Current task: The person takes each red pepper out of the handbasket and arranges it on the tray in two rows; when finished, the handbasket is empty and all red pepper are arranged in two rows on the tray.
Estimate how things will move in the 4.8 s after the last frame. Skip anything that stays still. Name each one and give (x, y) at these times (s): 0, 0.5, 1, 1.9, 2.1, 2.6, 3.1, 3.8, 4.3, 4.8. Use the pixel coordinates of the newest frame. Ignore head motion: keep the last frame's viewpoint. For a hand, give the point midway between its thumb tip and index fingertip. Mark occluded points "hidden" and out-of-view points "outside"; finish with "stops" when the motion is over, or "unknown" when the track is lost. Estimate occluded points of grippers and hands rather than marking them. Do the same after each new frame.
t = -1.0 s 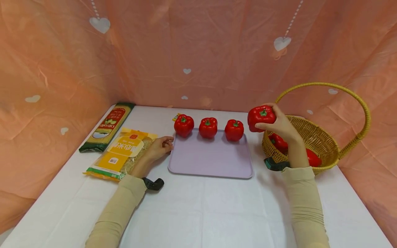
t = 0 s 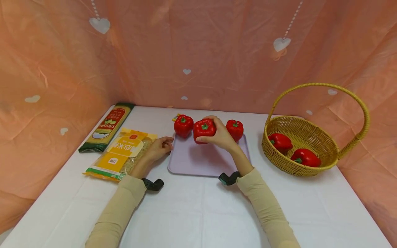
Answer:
red bell pepper: (204, 131) (186, 138) (184, 142) (184, 142) (182, 143) stops
right hand: (199, 127) (182, 134) (179, 138) (184, 141) (181, 141) (179, 140) (187, 137) (238, 122) (266, 119) (282, 117)

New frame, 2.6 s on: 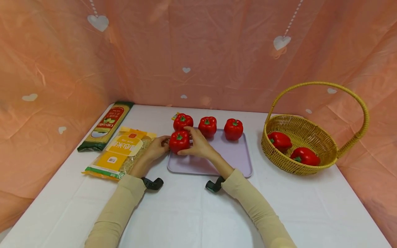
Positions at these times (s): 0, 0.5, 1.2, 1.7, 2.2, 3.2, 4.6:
red bell pepper: (280, 141) (280, 141) (280, 141) (280, 141) (280, 141) (280, 141) (285, 127)
right hand: (179, 139) (187, 136) (238, 121) (266, 118) (281, 116) (276, 135) (284, 125)

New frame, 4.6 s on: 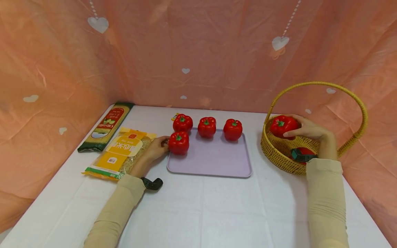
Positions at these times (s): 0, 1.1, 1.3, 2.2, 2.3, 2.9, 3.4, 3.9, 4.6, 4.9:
red bell pepper: (283, 127) (240, 135) (232, 141) (208, 143) stops
right hand: (283, 125) (239, 135) (229, 140) (206, 143) (205, 143) (206, 142) stops

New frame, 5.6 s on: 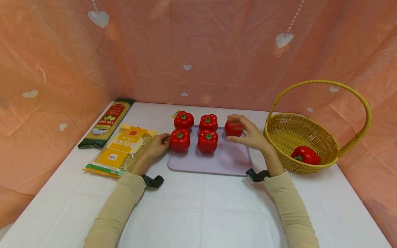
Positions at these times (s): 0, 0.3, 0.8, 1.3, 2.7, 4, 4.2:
red bell pepper: (306, 156) (306, 156) (306, 156) (306, 156) (305, 154) (296, 130) (285, 129)
right hand: (226, 128) (248, 123) (279, 123) (292, 131) (299, 151) (294, 127) (283, 126)

